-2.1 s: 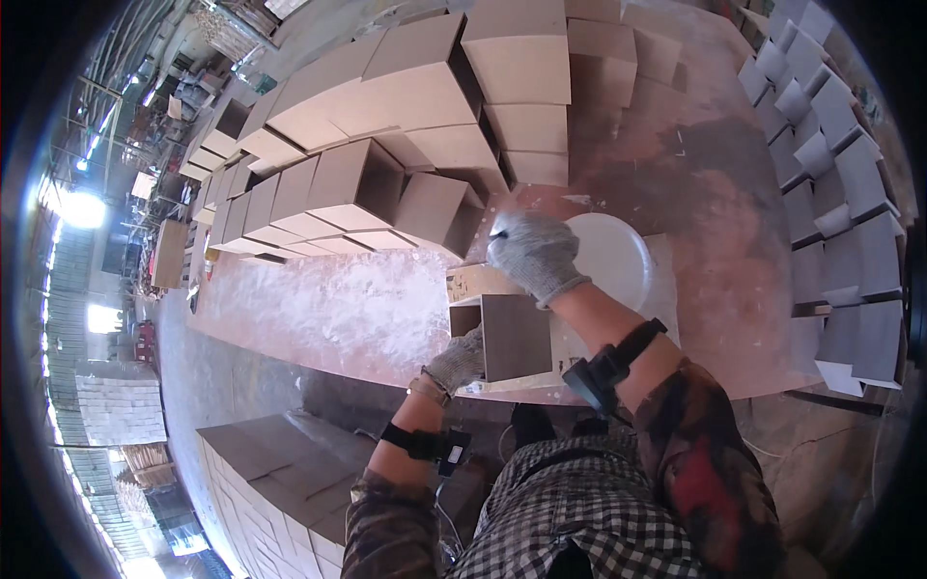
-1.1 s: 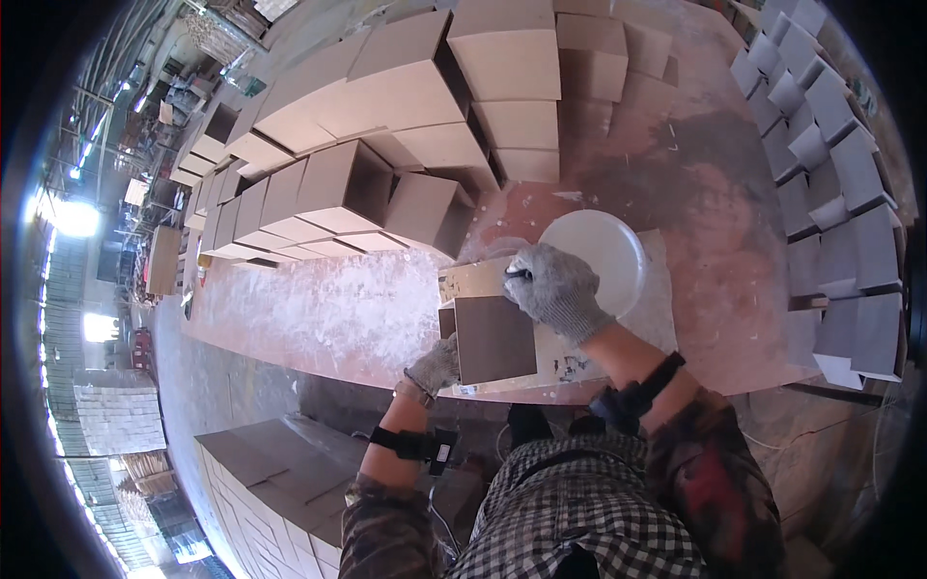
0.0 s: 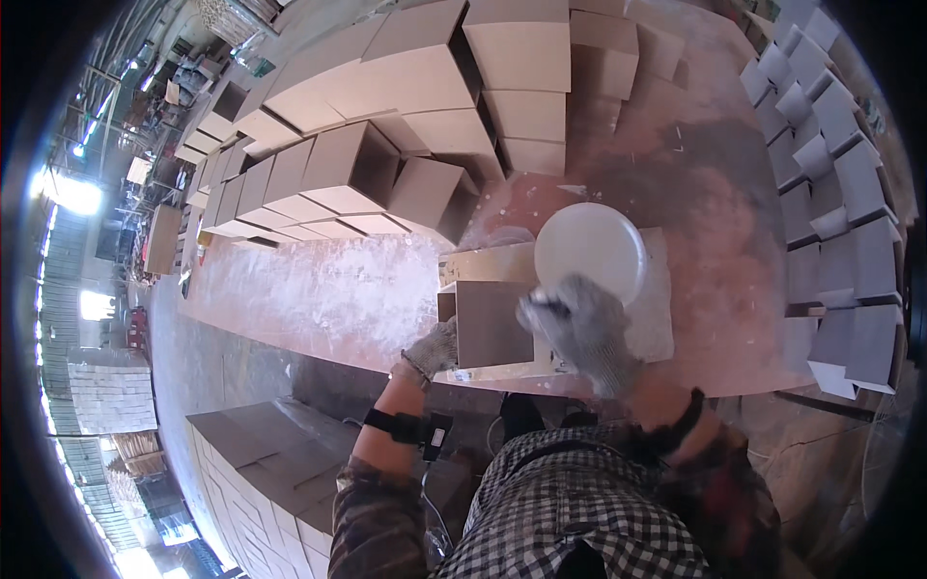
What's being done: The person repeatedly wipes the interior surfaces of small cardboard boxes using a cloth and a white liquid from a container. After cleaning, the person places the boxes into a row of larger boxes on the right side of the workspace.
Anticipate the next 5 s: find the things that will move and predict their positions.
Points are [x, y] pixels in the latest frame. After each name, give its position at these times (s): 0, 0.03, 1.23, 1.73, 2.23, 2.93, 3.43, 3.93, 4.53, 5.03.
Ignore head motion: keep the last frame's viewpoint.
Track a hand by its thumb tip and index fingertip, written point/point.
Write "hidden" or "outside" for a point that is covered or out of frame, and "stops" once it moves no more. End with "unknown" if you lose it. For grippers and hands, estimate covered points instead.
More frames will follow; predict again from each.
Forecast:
small open brown box: [488, 323] [485, 324] [500, 317] [500, 315] [505, 313] [502, 314] [501, 319] [510, 309] [467, 299] [433, 294]
dark-handled brush: [549, 305] [536, 292] [490, 384] [488, 392] [530, 363] [496, 268] [479, 304] [481, 406] [579, 386] [589, 357]
left hand: [467, 353]/[476, 329] [466, 354]/[474, 330] [476, 349]/[488, 332] [480, 344]/[493, 331] [486, 345]/[498, 325] [488, 342]/[501, 326] [491, 334]/[503, 318] [489, 333]/[501, 316] [460, 343]/[464, 314] [458, 353]/[454, 322]
right hand: [524, 335]/[531, 323] [520, 309]/[527, 299] [490, 370]/[496, 366] [489, 382]/[495, 378] [523, 363]/[534, 358] [489, 270]/[499, 266] [464, 311]/[477, 304] [470, 407]/[479, 399] [568, 390]/[581, 381] [584, 361]/[589, 353]

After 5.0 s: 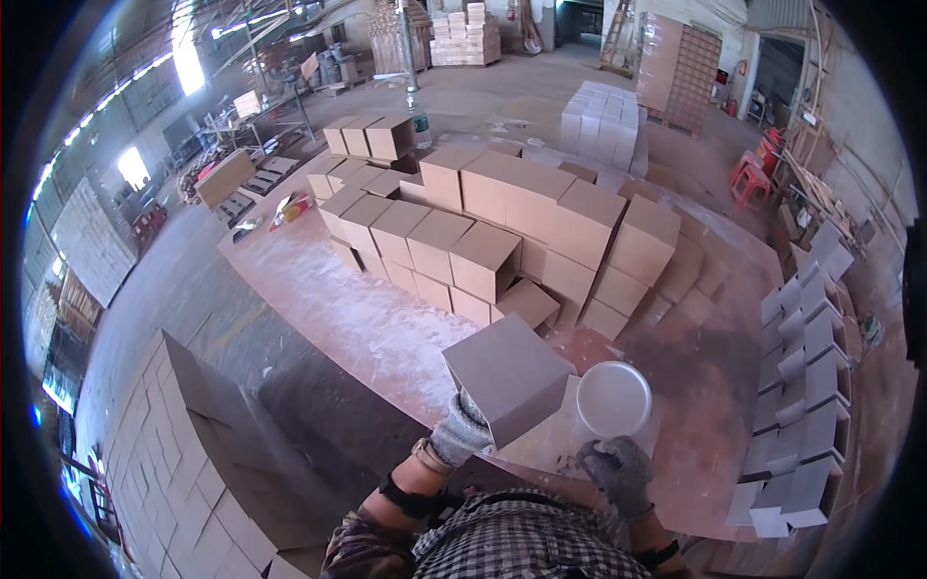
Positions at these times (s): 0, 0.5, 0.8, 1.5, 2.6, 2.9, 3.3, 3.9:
small open brown box: [508, 376] [512, 426] [526, 445] [521, 437] stops
dark-handled brush: [598, 457] [593, 464] [594, 469] [576, 435] [565, 385] [563, 470] [634, 412] [637, 402]
left hand: [504, 425]/[512, 403] [505, 437]/[515, 424] [513, 438]/[522, 432] [516, 437]/[519, 428] [524, 437]/[526, 428] [518, 433]/[518, 425] [515, 425]/[518, 422] [514, 425]/[517, 424]
right hand: [593, 461]/[601, 454] [587, 465]/[596, 459] [593, 475]/[600, 469] [569, 437]/[577, 431] [560, 400]/[564, 398] [561, 471]/[569, 464] [626, 413]/[637, 408] [629, 407]/[640, 400]

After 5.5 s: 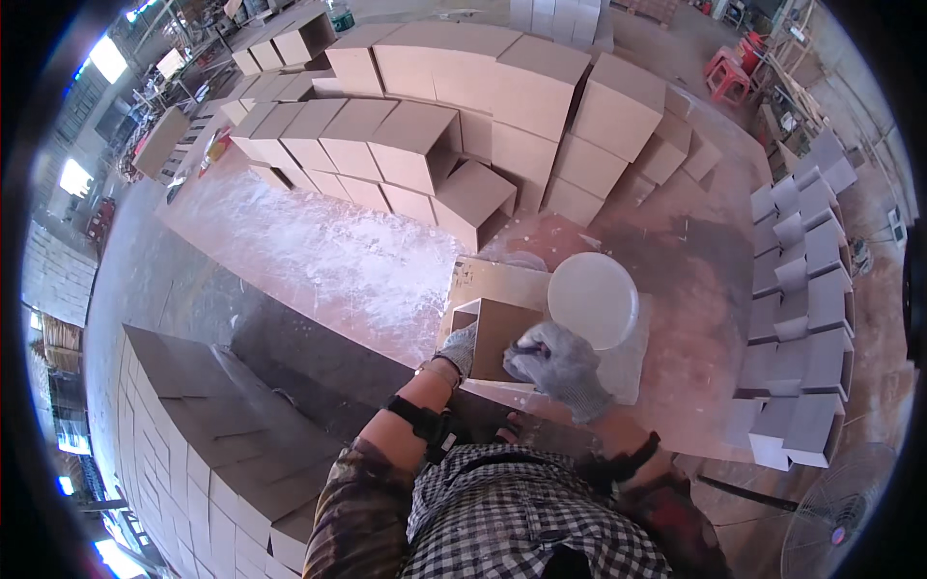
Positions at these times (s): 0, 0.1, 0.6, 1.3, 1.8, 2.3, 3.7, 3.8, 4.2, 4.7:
dark-handled brush: [526, 350] [533, 323] [516, 323] [550, 309] [509, 335] [517, 365] [545, 311] [559, 285] [560, 286] [603, 315]
left hand: [492, 332]/[499, 326] [499, 336]/[505, 328] [502, 345]/[501, 323] [513, 341]/[515, 321] [508, 358]/[511, 322] [513, 354]/[514, 328] [506, 346]/[513, 330] [512, 345]/[517, 324] [512, 344]/[515, 326] [508, 350]/[512, 326]
right hand: [526, 350]/[534, 336] [524, 319]/[536, 313] [508, 333]/[513, 324] [546, 317]/[549, 310] [504, 337]/[504, 331] [511, 366]/[513, 357] [537, 318]/[541, 313] [551, 297]/[555, 293] [551, 294]/[557, 292] [601, 316]/[608, 311]

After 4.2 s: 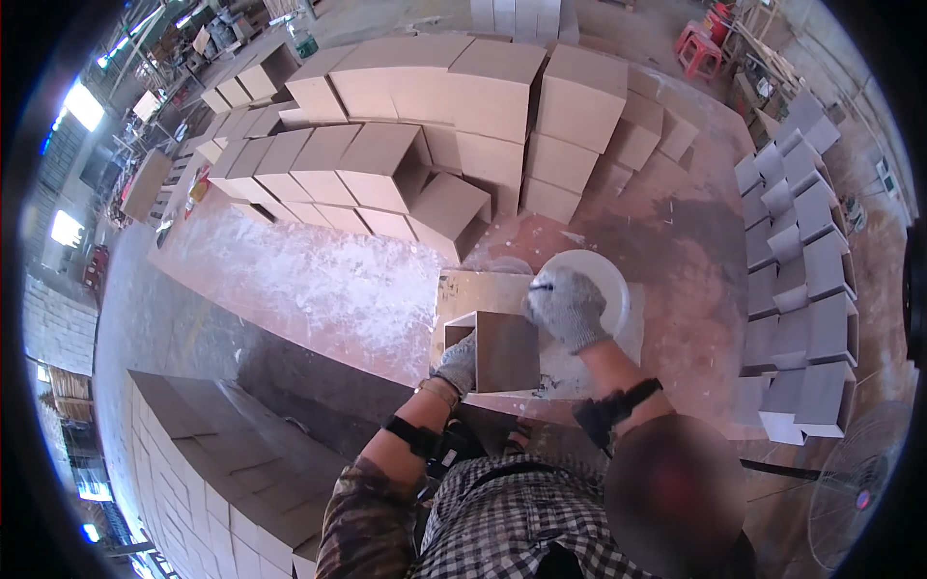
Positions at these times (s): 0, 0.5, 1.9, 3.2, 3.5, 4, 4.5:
dark-handled brush: [540, 289] [588, 313] [497, 358] [494, 285] [489, 377] [501, 304] [539, 349]
right hand: [532, 300]/[538, 296] [586, 314]/[593, 308] [485, 375]/[485, 362] [486, 307]/[490, 301] [473, 385]/[483, 374] [500, 321]/[504, 316] [525, 362]/[526, 356]

